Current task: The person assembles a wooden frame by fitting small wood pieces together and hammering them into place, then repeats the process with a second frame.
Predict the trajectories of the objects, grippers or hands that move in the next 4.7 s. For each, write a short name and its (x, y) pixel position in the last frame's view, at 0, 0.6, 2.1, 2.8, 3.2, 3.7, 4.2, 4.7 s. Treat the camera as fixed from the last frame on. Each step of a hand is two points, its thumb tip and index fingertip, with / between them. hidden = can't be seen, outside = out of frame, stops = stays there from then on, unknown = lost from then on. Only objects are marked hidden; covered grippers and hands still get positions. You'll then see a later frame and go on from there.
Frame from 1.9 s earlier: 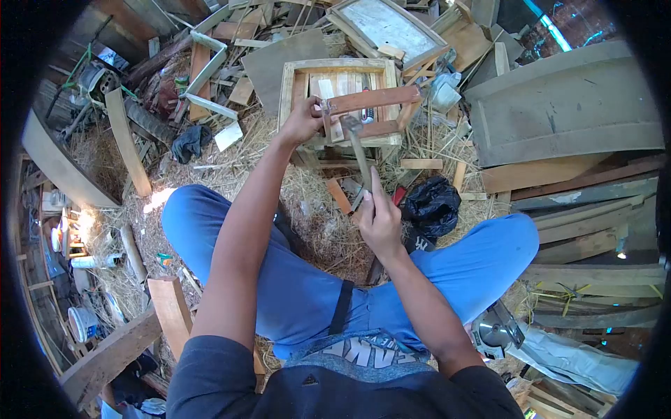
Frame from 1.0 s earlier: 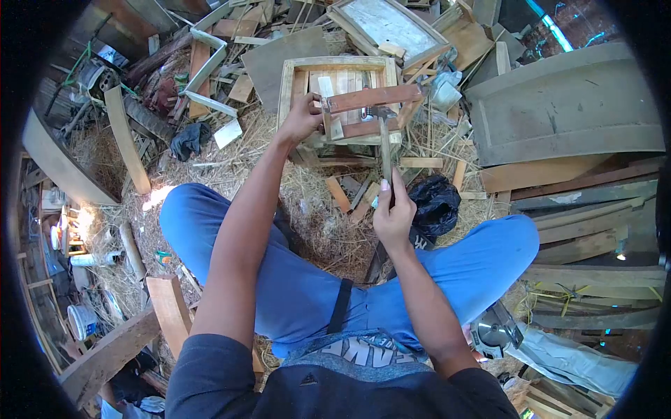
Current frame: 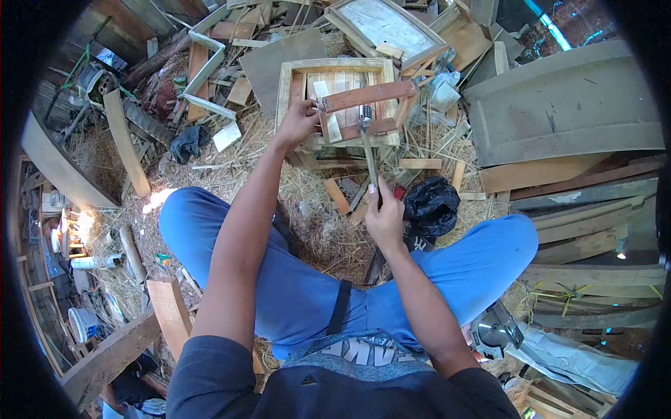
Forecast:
left hand: (324, 109)/(326, 102) (325, 113)/(325, 103) (330, 113)/(327, 100) (311, 130)/(317, 111) (337, 145)/(335, 109) (329, 138)/(334, 106) (332, 148)/(332, 112) (331, 147)/(333, 116)

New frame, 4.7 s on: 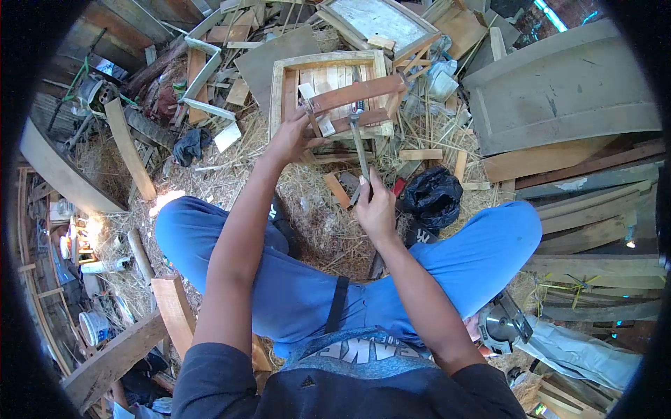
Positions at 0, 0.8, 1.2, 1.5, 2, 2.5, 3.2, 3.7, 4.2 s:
reddish-brown wooden frame: (355, 106) (351, 99) (347, 95) (347, 95) (347, 94) (347, 95) (351, 103) (353, 103) (351, 98)
left hand: (324, 140)/(324, 110) (305, 110)/(307, 102) (304, 105)/(301, 97) (306, 102)/(303, 101) (308, 100)/(302, 99) (307, 99)/(301, 104) (310, 97)/(296, 77) (316, 95)/(300, 70) (319, 96)/(310, 77)

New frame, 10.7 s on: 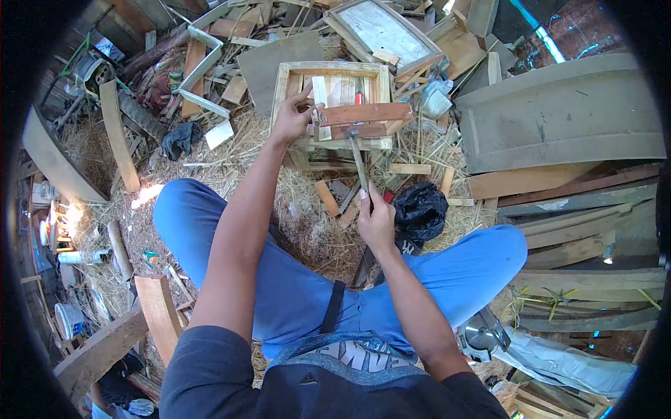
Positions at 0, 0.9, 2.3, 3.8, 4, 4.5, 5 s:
reddish-brown wooden frame: (362, 120) (361, 120) (358, 117) (352, 106) (353, 107) (347, 111) (334, 107)
hammer with wooden handle: (361, 168) (353, 179) (352, 179) (357, 125) (358, 128) (369, 142) (369, 142)
right hand: (364, 191)/(369, 177) (357, 199)/(363, 180) (352, 198)/(359, 179) (360, 139)/(367, 123) (369, 139)/(373, 134) (435, 210)/(431, 212) (428, 213)/(428, 211)

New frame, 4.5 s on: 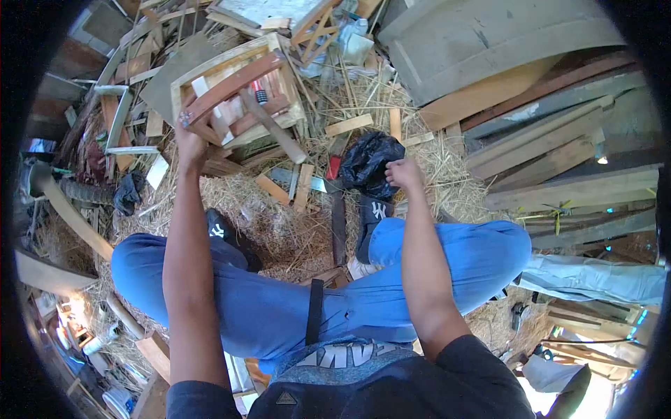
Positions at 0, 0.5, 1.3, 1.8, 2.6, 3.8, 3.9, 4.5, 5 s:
hammer with wooden handle: (270, 125) (270, 125) (270, 125) (270, 125) (270, 125) (253, 103) (254, 97) (252, 76) (251, 82)
right hand: (389, 159)/(385, 163) (384, 164)/(384, 161) (386, 161)/(389, 161) (394, 163)/(392, 165) (401, 157)/(397, 156) (266, 131)/(260, 128) (268, 126)/(264, 123) (263, 105)/(257, 99) (254, 123)/(244, 116)

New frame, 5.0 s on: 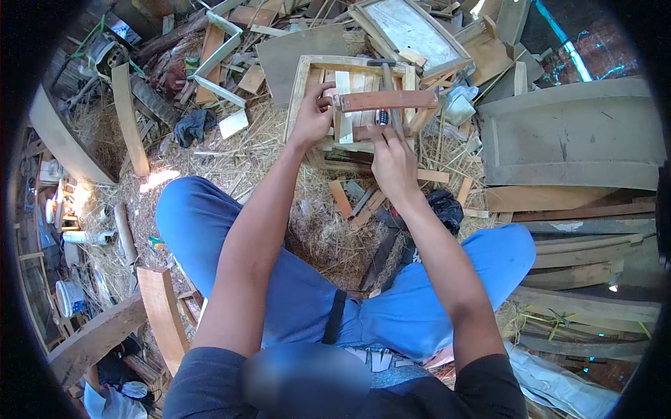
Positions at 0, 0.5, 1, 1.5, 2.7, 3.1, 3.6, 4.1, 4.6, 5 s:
right hand: (381, 141)/(377, 130) (444, 128)/(435, 121) (429, 113)/(424, 105) (422, 119)/(417, 112) (423, 127)/(421, 120) (423, 127)/(424, 122) (423, 133)/(430, 126) (407, 152)/(399, 135) (372, 142)/(369, 132) (361, 139)/(358, 132)

